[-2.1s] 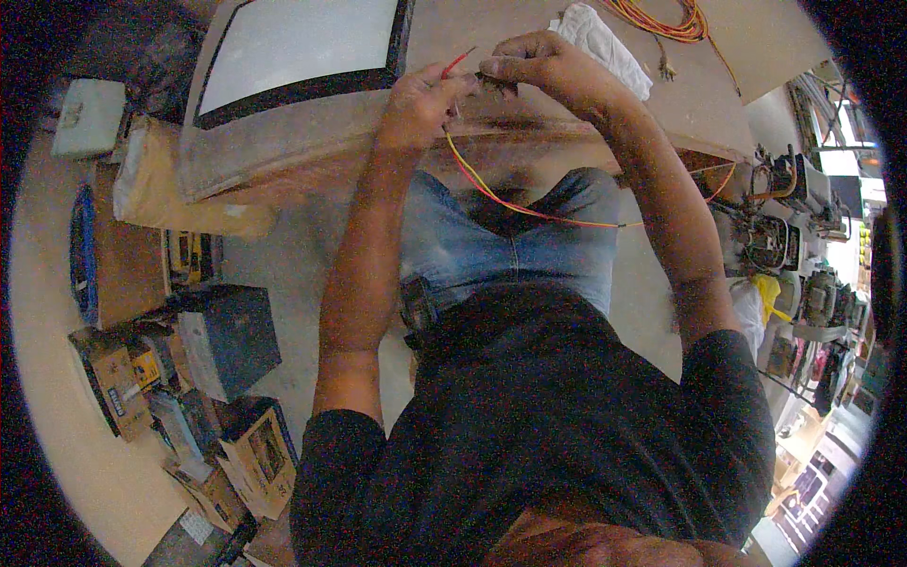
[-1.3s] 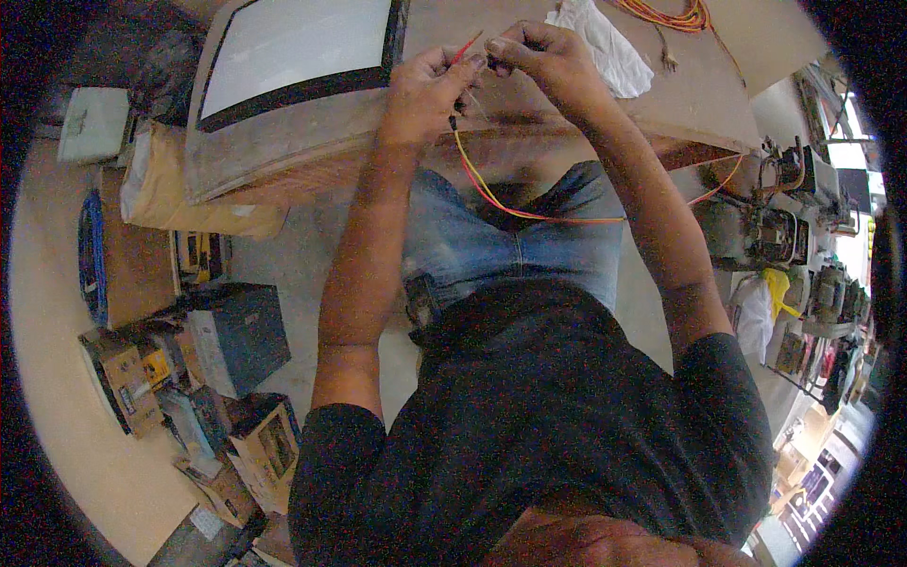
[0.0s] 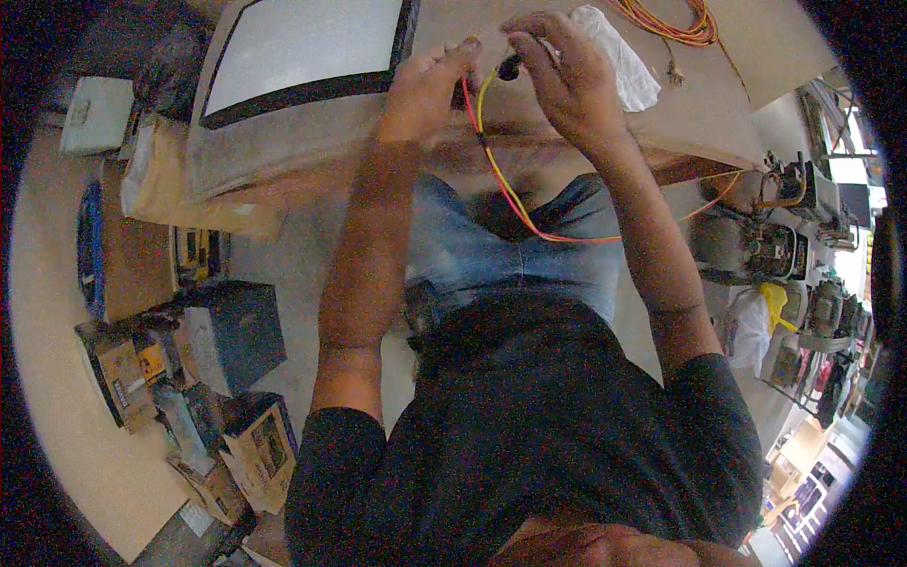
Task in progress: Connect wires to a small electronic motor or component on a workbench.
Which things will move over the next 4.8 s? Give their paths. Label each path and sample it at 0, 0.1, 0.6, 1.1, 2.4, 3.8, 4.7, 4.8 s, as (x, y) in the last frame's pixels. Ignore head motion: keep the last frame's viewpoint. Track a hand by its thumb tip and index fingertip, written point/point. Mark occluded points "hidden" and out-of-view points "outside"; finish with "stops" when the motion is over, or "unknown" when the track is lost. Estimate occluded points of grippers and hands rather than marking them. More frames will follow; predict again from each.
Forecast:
red and yellow electrical cable: (492, 159) (489, 150) (466, 146) (460, 192) (472, 175) (459, 186) (452, 175) (448, 163)
left hand: (476, 46)/(474, 72) (456, 37)/(463, 60) (420, 29)/(436, 38) (492, 81)/(491, 94) (490, 96)/(490, 107) (476, 100)/(470, 87) (461, 105)/(466, 105) (458, 105)/(463, 104)
right hand: (517, 43)/(517, 33) (530, 44)/(532, 36) (543, 54)/(543, 51) (524, 74)/(525, 60) (533, 99)/(539, 87) (504, 77)/(512, 84) (446, 133)/(451, 114) (437, 150)/(439, 122)

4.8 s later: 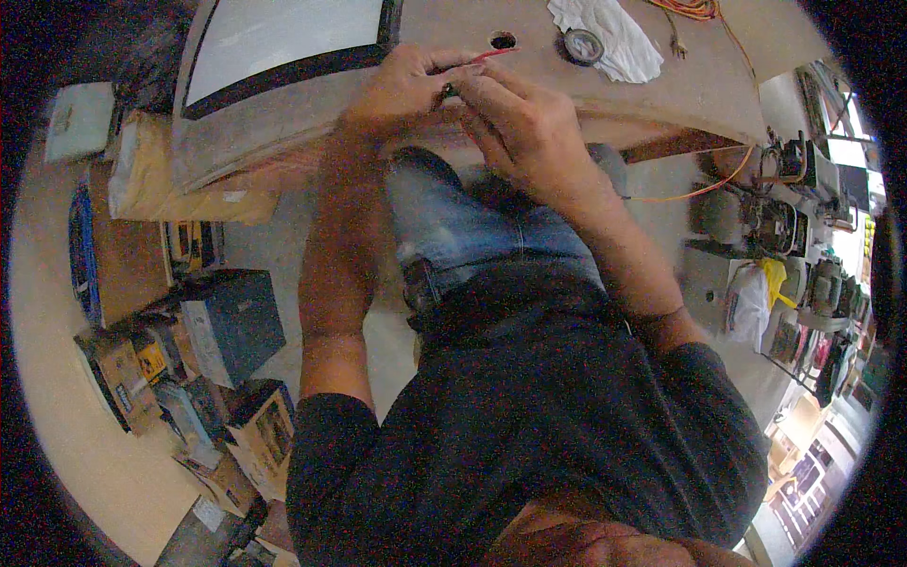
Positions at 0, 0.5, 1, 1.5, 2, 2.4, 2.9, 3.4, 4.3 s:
red and yellow electrical cable: (468, 130) (479, 144) (477, 156) (475, 152) (467, 150) (474, 145) (477, 144) (481, 153) (489, 156)
left hand: (477, 72)/(479, 72) (508, 63)/(515, 61) (496, 63)/(505, 60) (479, 59)/(493, 54) (478, 70)/(489, 70) (484, 72)/(494, 81) (502, 61)/(509, 72) (505, 71)/(505, 68) (514, 49)/(510, 46)
right hand: (460, 116)/(462, 88) (559, 63)/(556, 46) (535, 59)/(528, 53) (532, 63)/(522, 50) (527, 64)/(512, 59) (525, 62)/(516, 65) (538, 47)/(524, 46) (539, 62)/(525, 65) (537, 46)/(531, 46)

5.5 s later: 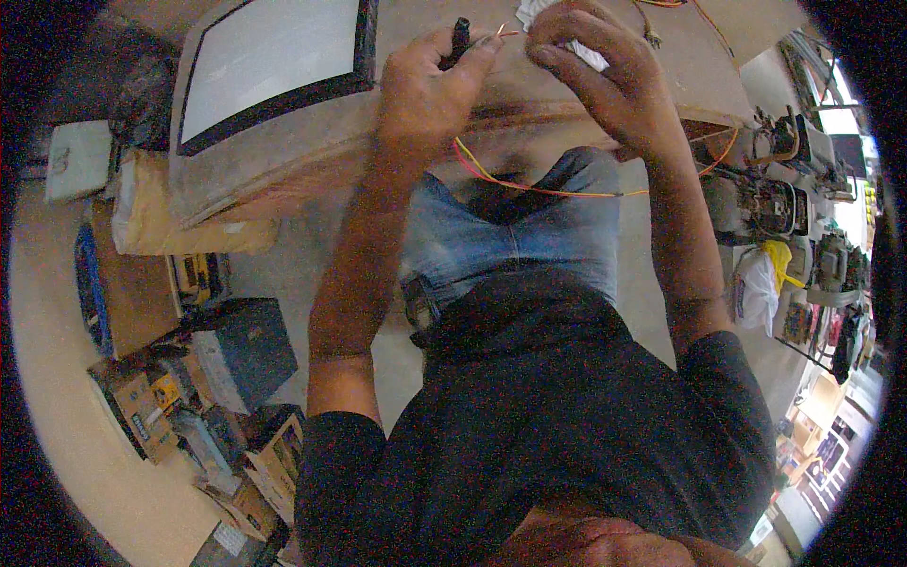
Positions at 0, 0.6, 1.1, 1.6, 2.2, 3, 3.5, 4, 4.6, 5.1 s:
red and yellow electrical cable: (475, 164) (478, 139) (480, 144) (484, 131) (486, 139) (489, 131) (490, 132) (484, 131) (481, 127) (490, 124)
left hand: (493, 48)/(484, 48) (491, 33)/(480, 32) (502, 49)/(502, 34) (509, 46)/(512, 38) (499, 46)/(507, 38) (509, 36)/(502, 31) (511, 36)/(507, 31) (498, 40)/(500, 29) (499, 29)/(499, 30) (506, 23)/(499, 22)
right hand: (537, 49)/(537, 41) (530, 18)/(533, 13) (533, 23)/(534, 26) (541, 21)/(538, 33) (535, 29)/(530, 40) (538, 19)/(540, 27) (532, 27)/(532, 35) (529, 24)/(527, 33) (524, 34)/(516, 36) (532, 24)/(532, 22)

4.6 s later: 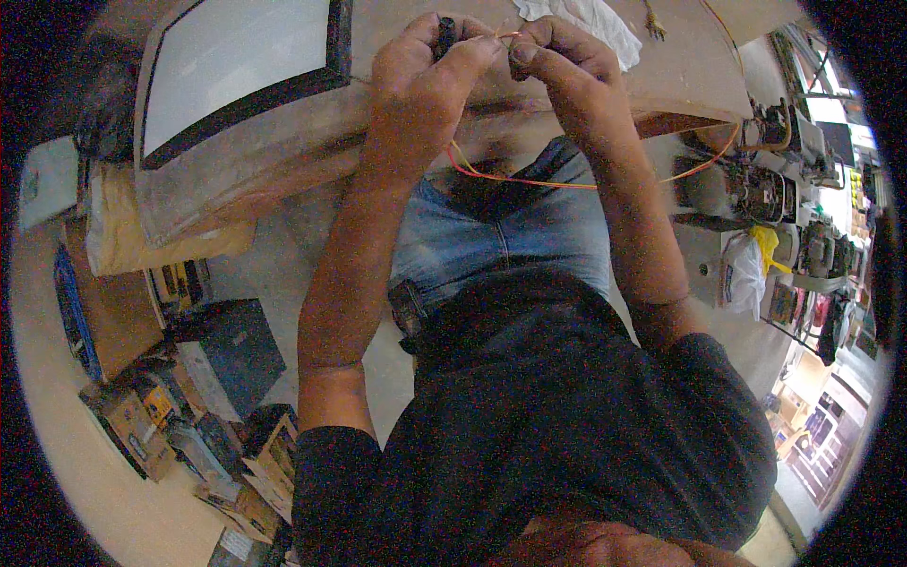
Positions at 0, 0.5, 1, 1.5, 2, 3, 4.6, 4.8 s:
red and yellow electrical cable: (466, 166) (476, 163) (465, 166) (474, 162) (477, 158) (493, 142) (476, 169) (484, 156)
left hand: (487, 47)/(486, 46) (494, 36)/(485, 32) (492, 41)/(491, 43) (495, 39)/(490, 43) (476, 33)/(478, 38) (480, 14)/(484, 25) (485, 51)/(483, 56) (487, 46)/(486, 45)
right hand: (517, 52)/(506, 52) (530, 45)/(529, 41) (524, 20)/(528, 21) (526, 47)/(519, 33) (507, 35)/(499, 46) (542, 45)/(552, 22) (536, 70)/(542, 35) (530, 68)/(523, 40)

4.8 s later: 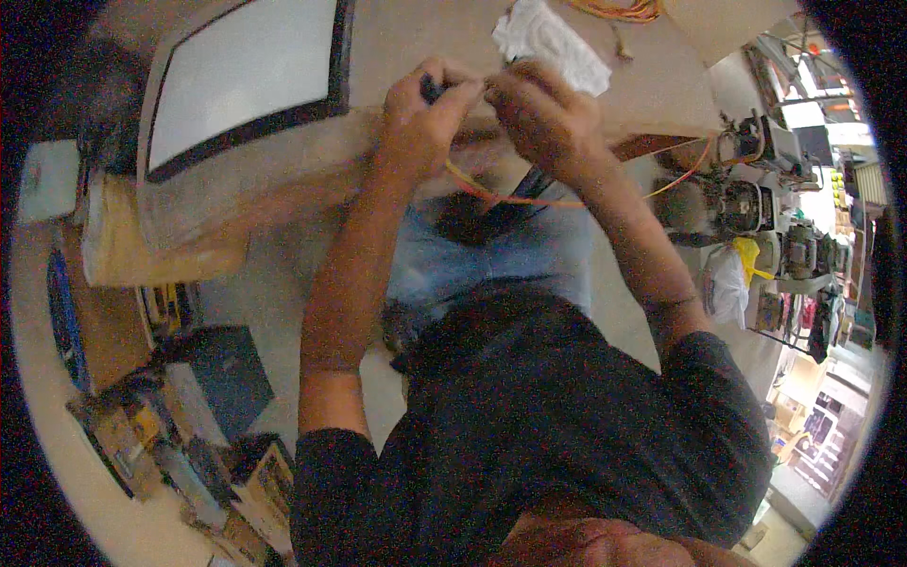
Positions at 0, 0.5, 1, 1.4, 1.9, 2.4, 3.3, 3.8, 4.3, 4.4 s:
red and yellow electrical cable: (468, 184) (458, 187) (448, 175) (448, 188) stops
left hand: (469, 89)/(468, 89) (448, 100)/(443, 108) (435, 80)/(431, 78) (445, 76)/(449, 85) (453, 77)/(452, 89) (447, 80)/(451, 89) (444, 76)/(450, 71) (443, 74)/(448, 75) (443, 79)/(443, 75) (439, 75)/(440, 71)
right hand: (505, 107)/(498, 83) (473, 112)/(472, 95) (481, 89)/(476, 84) (504, 84)/(496, 58) (477, 83)/(471, 76) (501, 76)/(508, 54) (477, 68)/(468, 81) (481, 88)/(473, 69) (475, 65)/(473, 73) (483, 62)/(483, 63)

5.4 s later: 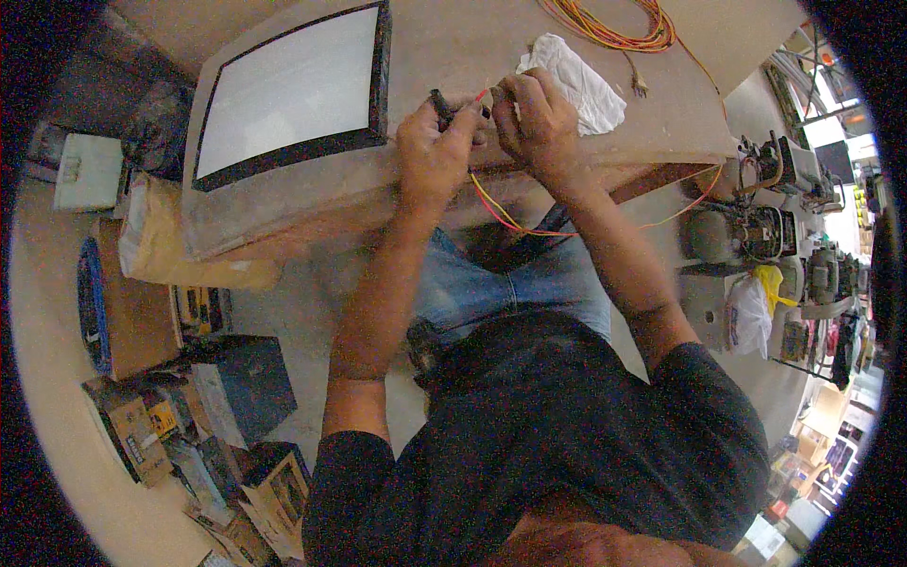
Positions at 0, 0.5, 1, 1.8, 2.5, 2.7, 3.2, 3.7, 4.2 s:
red and yellow electrical cable: (490, 204) (482, 201) (485, 202) (470, 203) (473, 192) (469, 197) (479, 208) (478, 212) (472, 211)
left hand: (475, 110)/(478, 108) (462, 110)/(465, 110) (465, 111)/(472, 122) (451, 112)/(461, 124) (465, 112)/(467, 116) (464, 107)/(462, 111) (469, 119)/(471, 115) (468, 117)/(463, 111) (472, 112)/(477, 116)
right hand: (505, 99)/(507, 88) (498, 106)/(503, 99) (489, 124)/(471, 110) (468, 125)/(467, 117) (479, 116)/(466, 95) (498, 104)/(488, 88) (487, 104)/(484, 102) stops

